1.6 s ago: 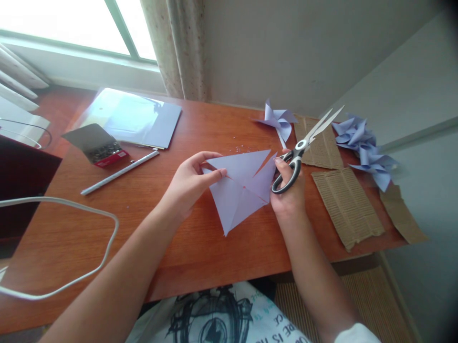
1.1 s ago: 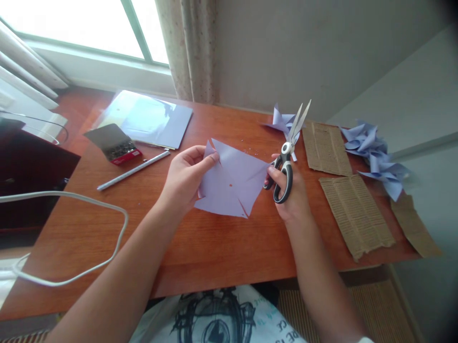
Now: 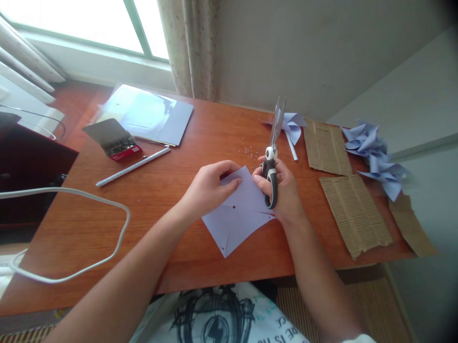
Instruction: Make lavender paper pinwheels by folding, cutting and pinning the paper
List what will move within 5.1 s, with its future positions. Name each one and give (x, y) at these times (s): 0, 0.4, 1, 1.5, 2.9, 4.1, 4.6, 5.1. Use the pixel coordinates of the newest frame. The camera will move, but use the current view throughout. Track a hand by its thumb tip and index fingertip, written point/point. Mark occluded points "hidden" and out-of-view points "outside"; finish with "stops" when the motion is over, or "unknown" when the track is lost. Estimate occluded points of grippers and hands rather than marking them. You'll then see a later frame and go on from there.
black and white scissors: (271, 152) (270, 153) (272, 153) (274, 155) (273, 162) (275, 161) (272, 155) (271, 156)
left hand: (240, 181)/(241, 182) (239, 177)/(241, 172) (248, 181)/(249, 182) (248, 184)/(250, 186) (252, 183)/(252, 187) (253, 179)/(251, 184) stops

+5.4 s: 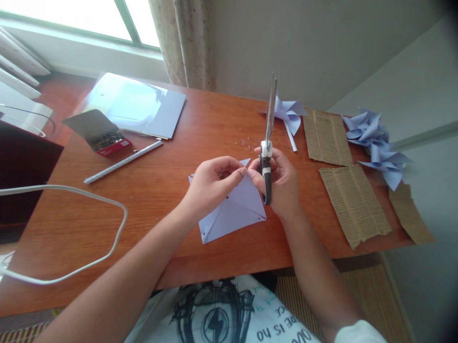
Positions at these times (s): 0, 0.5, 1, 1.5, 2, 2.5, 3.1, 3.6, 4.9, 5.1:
black and white scissors: (267, 148) (265, 148) (264, 149) (264, 148) (262, 149) (267, 147) (269, 146) (269, 145) (251, 159) (248, 162)
lavender paper square with diagonal cuts: (229, 200) (229, 203) (229, 206) (229, 205) (229, 206) (229, 205) (232, 201) (233, 197) (224, 187) (225, 185)
left hand: (250, 172)/(247, 177) (248, 172)/(246, 176) (245, 173)/(246, 177) (244, 174)/(246, 177) (245, 174)/(246, 177) (243, 174)/(245, 177) (246, 173)/(247, 172) (248, 174)/(246, 172) (233, 158)/(232, 158) (232, 160)/(234, 157)
right hand: (246, 172)/(254, 153) (246, 172)/(255, 152) (244, 173)/(255, 152) (246, 172)/(255, 152) (245, 173)/(255, 153) (248, 172)/(254, 154) (248, 172)/(255, 152) (248, 173)/(255, 152) (245, 184)/(250, 158) (244, 184)/(249, 159)

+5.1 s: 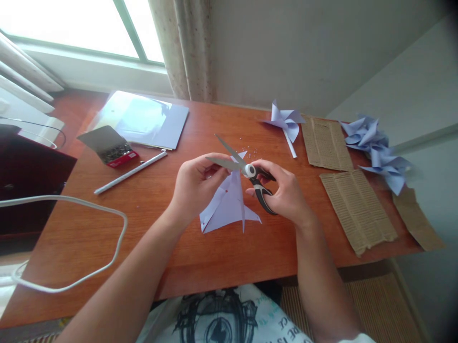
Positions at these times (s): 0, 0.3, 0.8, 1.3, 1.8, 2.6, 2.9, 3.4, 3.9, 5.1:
black and white scissors: (249, 171) (249, 171) (248, 174) (248, 174) (249, 174) (248, 174) (248, 174) (250, 174) (253, 167) (262, 158)
lavender paper square with diagonal cuts: (227, 193) (228, 192) (228, 193) (226, 195) (226, 196) (225, 196) (225, 197) (227, 197) (226, 197) (232, 207)
left hand: (233, 170)/(236, 166) (234, 171)/(236, 168) (232, 172)/(236, 170) (232, 173)/(236, 171) (232, 173)/(236, 171) (233, 172)/(237, 171) (233, 172)/(235, 171) (233, 174)/(238, 172) (238, 172)/(237, 171) (242, 179)/(245, 177)
right hand: (245, 192)/(250, 167) (247, 191)/(251, 166) (250, 191)/(251, 166) (251, 191)/(251, 166) (251, 190)/(251, 166) (252, 188)/(250, 167) (251, 190)/(250, 167) (255, 186)/(250, 165) (250, 186)/(251, 163) (246, 183)/(251, 165)

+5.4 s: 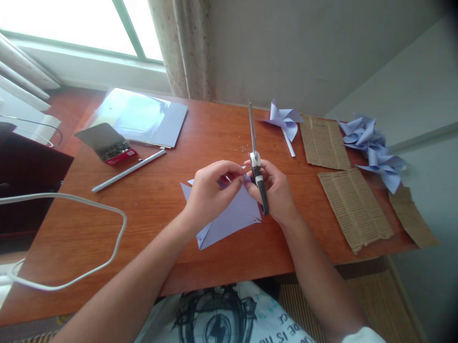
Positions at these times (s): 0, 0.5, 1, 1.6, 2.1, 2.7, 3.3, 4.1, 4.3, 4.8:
black and white scissors: (255, 159) (256, 159) (287, 146) (304, 143) (300, 145) (300, 141) (274, 149) (272, 153) (271, 154) (263, 162)
lavender paper square with diagonal cuts: (226, 210) (225, 210) (229, 192) (239, 176) (238, 179) (217, 184) (228, 210) (229, 212) (229, 211) (231, 205)
left hand: (242, 178)/(244, 178) (246, 177)/(244, 182) (224, 160)/(225, 158) (230, 160)/(225, 152) (223, 154)/(222, 154) (225, 161)/(223, 167) (248, 183)/(248, 188) (249, 184)/(250, 189) (248, 183)/(248, 189) (249, 178)/(248, 185)
right hand: (242, 185)/(245, 165) (241, 183)/(246, 164) (261, 168)/(268, 155) (274, 164)/(279, 151) (271, 170)/(272, 154) (274, 162)/(281, 150) (252, 175)/(259, 156) (251, 177)/(258, 157) (250, 177)/(257, 158) (248, 180)/(255, 160)

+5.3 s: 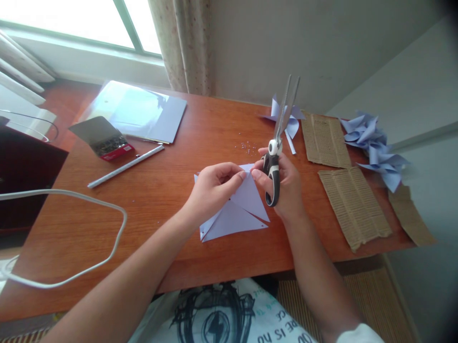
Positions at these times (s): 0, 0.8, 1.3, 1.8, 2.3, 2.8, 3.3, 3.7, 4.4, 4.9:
black and white scissors: (275, 147) (271, 149) (271, 149) (270, 150) (270, 150) (272, 149) (271, 151) (272, 150) (265, 152) (266, 152)

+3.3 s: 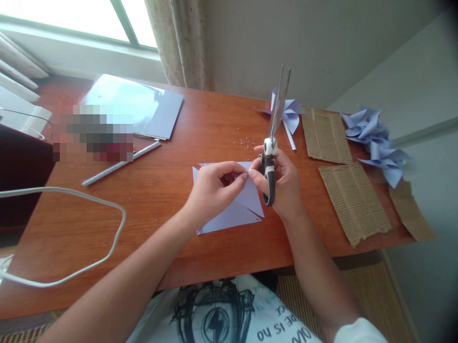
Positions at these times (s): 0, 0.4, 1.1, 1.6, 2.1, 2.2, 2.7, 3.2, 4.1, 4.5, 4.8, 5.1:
black and white scissors: (270, 146) (271, 145) (264, 148) (265, 147) (258, 151) (257, 153) (259, 151) (262, 151) (274, 141) (271, 143) (274, 142) (276, 143)
left hand: (249, 177)/(248, 184) (247, 176)/(247, 183) (245, 174)/(245, 178) (245, 174)/(245, 177) (241, 173)/(243, 176) (241, 174)/(244, 176) (240, 171)/(241, 173) (241, 173)/(243, 175) (247, 173)/(247, 171) (248, 174)/(246, 173) (249, 175)/(248, 173) (246, 173)/(244, 173)

